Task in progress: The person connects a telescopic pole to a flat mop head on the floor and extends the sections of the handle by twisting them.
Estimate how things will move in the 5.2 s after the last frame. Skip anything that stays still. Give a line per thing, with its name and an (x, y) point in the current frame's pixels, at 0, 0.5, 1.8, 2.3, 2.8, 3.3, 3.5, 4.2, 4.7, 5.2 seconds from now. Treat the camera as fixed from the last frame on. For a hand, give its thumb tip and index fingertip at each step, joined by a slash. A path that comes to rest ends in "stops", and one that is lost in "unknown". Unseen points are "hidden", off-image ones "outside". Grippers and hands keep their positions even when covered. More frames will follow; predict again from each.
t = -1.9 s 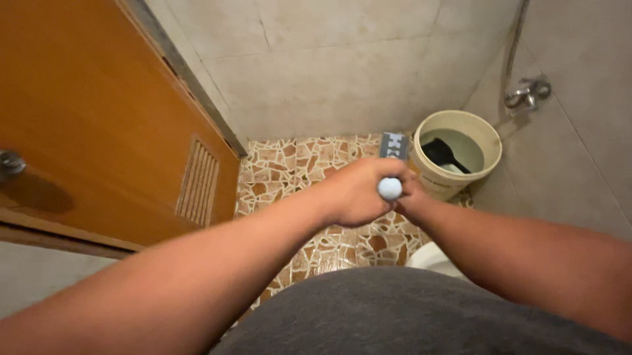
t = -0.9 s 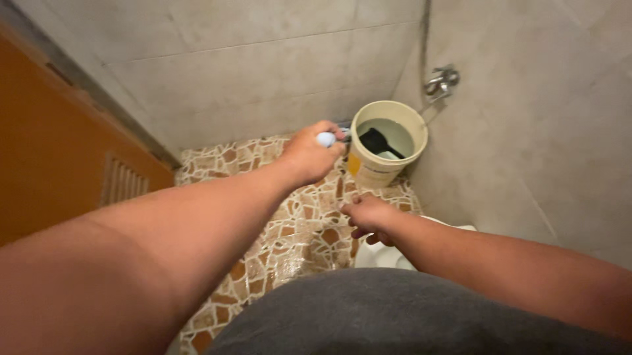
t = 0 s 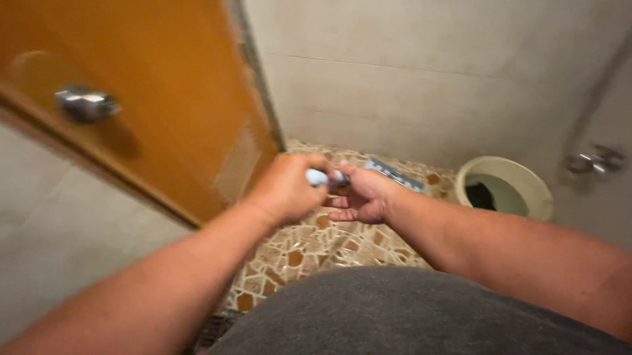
flat mop with light blue handle: (351, 177) (299, 152) (291, 134) (277, 141) (266, 148) (260, 153) (260, 160) (232, 172) (248, 157) (287, 147)
left hand: (322, 184)/(329, 174) (279, 177)/(281, 169) (286, 162)/(284, 159) (275, 169)/(274, 166) (261, 153)/(257, 156) (258, 165)/(254, 175) (271, 189)/(266, 195) (152, 232)/(159, 231) (199, 221)/(205, 214) (261, 195)/(262, 192)
right hand: (339, 172)/(328, 182) (285, 163)/(280, 169) (285, 153)/(281, 161) (270, 165)/(262, 173) (258, 163)/(250, 172) (251, 177)/(246, 188) (251, 184)/(248, 196) (187, 194)/(186, 207) (218, 189)/(216, 200) (268, 173)/(254, 183)

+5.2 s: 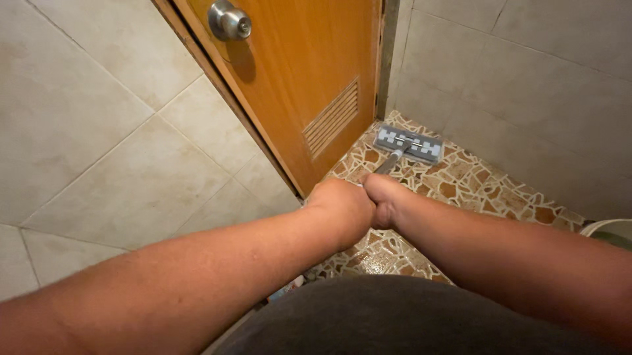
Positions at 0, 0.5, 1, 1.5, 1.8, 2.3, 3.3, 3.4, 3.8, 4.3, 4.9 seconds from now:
flat mop with light blue handle: (388, 166) (390, 159) (374, 159) (392, 172) (460, 199) (509, 205) (467, 201) (469, 203) (513, 209) (559, 248) (572, 271)
left hand: (352, 220)/(352, 213) (358, 196)/(352, 188) (338, 183)/(335, 184) (354, 213)/(351, 212) (401, 241)/(399, 236) (469, 232)/(459, 230) (411, 245)/(414, 247) (426, 247)/(424, 254) (559, 250)/(523, 256) (502, 233)/(472, 240) (483, 257)/(472, 252)
right hand: (353, 184)/(335, 191) (397, 185)/(387, 195) (434, 221)/(418, 231) (399, 220)/(400, 211) (426, 240)/(444, 199) (460, 226)/(491, 201) (427, 236)/(439, 200) (435, 239)/(445, 201) (478, 235)/(473, 222) (552, 245)/(554, 252) (560, 284)/(567, 287)

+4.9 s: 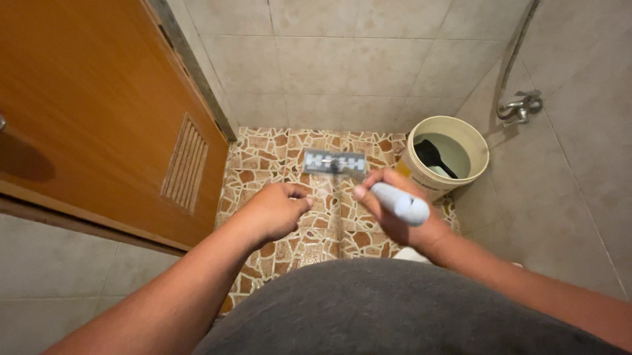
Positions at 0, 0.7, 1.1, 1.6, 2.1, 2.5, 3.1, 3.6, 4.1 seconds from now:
flat mop with light blue handle: (361, 180) (366, 180) (358, 176) (351, 162) (332, 172) (308, 172) (267, 171) (235, 155) (237, 158)
left hand: (312, 202)/(311, 202) (310, 208)/(307, 213) (304, 207)/(301, 212) (296, 210)/(296, 218) (282, 209)/(281, 219) (265, 206)/(266, 217) (235, 200)/(237, 212) (207, 207)/(211, 213) (207, 207)/(208, 213)
right hand: (356, 194)/(366, 193) (359, 197)/(372, 193) (352, 185)/(364, 187) (373, 174)/(366, 155) (333, 183)/(336, 186) (308, 192)/(308, 195) (268, 198)/(271, 199) (234, 166)/(235, 167) (235, 174)/(236, 175)

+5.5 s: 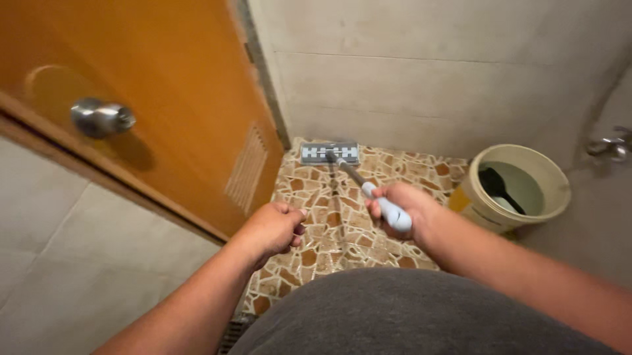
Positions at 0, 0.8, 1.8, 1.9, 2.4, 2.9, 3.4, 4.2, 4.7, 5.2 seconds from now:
flat mop with light blue handle: (354, 177) (487, 203) (452, 215) (463, 217) (482, 193) (455, 187) (460, 197) (456, 187) (450, 192) (426, 178)
left hand: (305, 212)/(303, 223) (390, 229)/(385, 239) (377, 228)/(375, 236) (370, 229)/(367, 239) (384, 218)/(379, 228) (373, 220)/(370, 226) (359, 221)/(354, 232) stops
right hand: (376, 191)/(371, 195) (499, 215)/(498, 218) (461, 229)/(457, 231) (475, 216)/(471, 218) (508, 150)/(507, 164) (461, 145)/(460, 169) (484, 172)/(474, 192) (450, 173)/(461, 190) (450, 170)/(453, 191) (423, 168)/(424, 177)

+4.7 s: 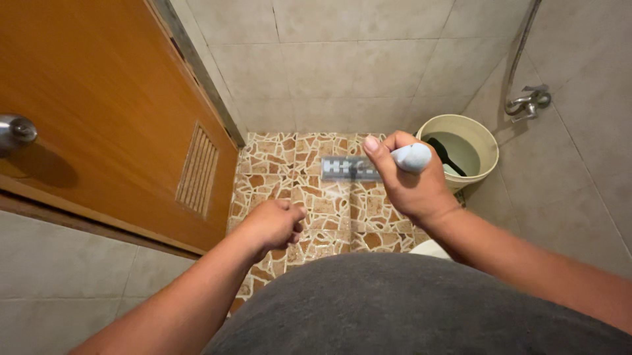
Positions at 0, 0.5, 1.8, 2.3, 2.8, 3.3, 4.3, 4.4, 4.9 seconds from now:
flat mop with light blue handle: (375, 166) (357, 157) (280, 159) (262, 176) (235, 153) (240, 161) (299, 167) (309, 176) (370, 210)
left hand: (305, 210)/(302, 222) (304, 209)/(301, 222) (274, 229)/(269, 242) (267, 225)/(263, 242) (200, 171)/(214, 178) (245, 177)/(235, 174) (251, 145)/(258, 150) (259, 158)/(269, 162) (324, 208)/(330, 206)
right hand: (370, 145)/(379, 165) (351, 148)/(356, 156) (260, 144)/(274, 150) (246, 182)/(260, 180) (226, 164)/(236, 149) (246, 189)/(241, 165) (269, 175)/(282, 156) (279, 185)/(291, 167) (346, 221)/(354, 211)

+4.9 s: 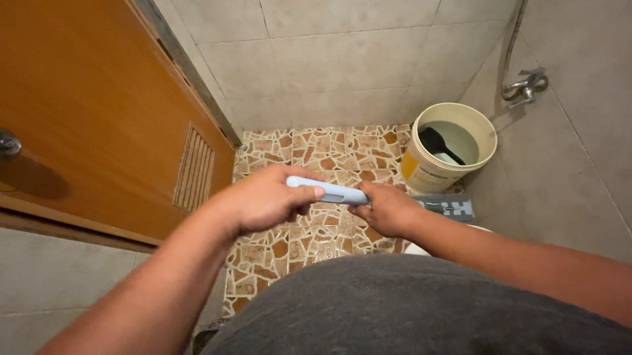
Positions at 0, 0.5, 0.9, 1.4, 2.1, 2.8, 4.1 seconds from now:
flat mop with light blue handle: (370, 198) (359, 177) (373, 199) (335, 204) (359, 171) (383, 172) (353, 209)
left hand: (322, 192)/(329, 191) (288, 171)/(312, 147) (308, 208)/(322, 188) (271, 216)/(277, 202) (314, 218)/(312, 221) (335, 196)/(336, 187) (291, 239)/(300, 237)
right hand: (347, 210)/(355, 200) (336, 189)/(352, 179) (355, 210)/(362, 201) (319, 216)/(326, 208) (339, 199)/(344, 178) (381, 244)/(389, 242) (373, 250)/(380, 242)

